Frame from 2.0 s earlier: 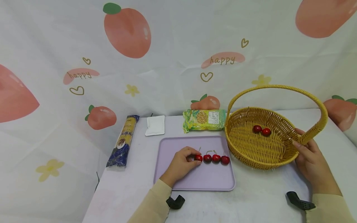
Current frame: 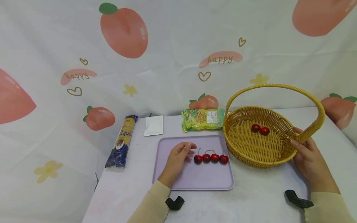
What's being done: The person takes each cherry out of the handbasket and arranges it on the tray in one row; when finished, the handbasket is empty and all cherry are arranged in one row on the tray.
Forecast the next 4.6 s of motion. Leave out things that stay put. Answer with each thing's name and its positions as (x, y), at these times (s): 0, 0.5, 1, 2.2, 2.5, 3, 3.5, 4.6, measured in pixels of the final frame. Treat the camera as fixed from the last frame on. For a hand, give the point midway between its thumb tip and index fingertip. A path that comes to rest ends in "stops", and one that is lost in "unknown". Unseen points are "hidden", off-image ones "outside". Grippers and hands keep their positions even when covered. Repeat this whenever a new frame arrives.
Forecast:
left hand: (192, 146) (207, 141) (228, 130) (254, 105) (259, 111) (258, 129) (260, 136) (264, 125)

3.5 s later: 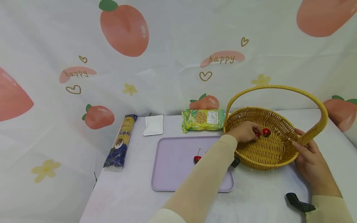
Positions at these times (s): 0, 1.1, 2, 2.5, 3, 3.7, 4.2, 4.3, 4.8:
red cherry: (257, 132) (261, 126) (247, 132) (220, 142) (195, 147) (188, 154) (189, 158) stops
left hand: (261, 138) (265, 127) (252, 135) (223, 143) (197, 149) (189, 156) stops

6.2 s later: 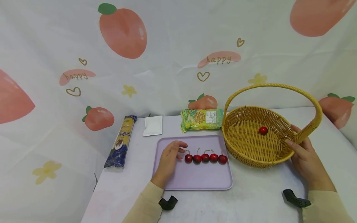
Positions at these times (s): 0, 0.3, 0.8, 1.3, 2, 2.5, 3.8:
left hand: (181, 144) (190, 143) (213, 131) (236, 118) (259, 109) (264, 112) (267, 138)

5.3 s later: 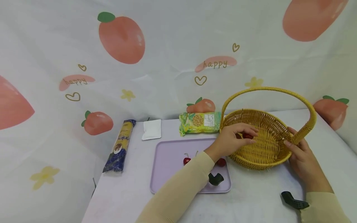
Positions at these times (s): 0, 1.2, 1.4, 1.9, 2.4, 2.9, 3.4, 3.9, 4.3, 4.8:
red cherry: (248, 135) (181, 151) (176, 153) (176, 162) (177, 162) (178, 162) (178, 162) (177, 162) (178, 161) hidden
left hand: (256, 140) (183, 151) (178, 153) (178, 163) (179, 163) (180, 164) (181, 164) (177, 160) (178, 163) unknown

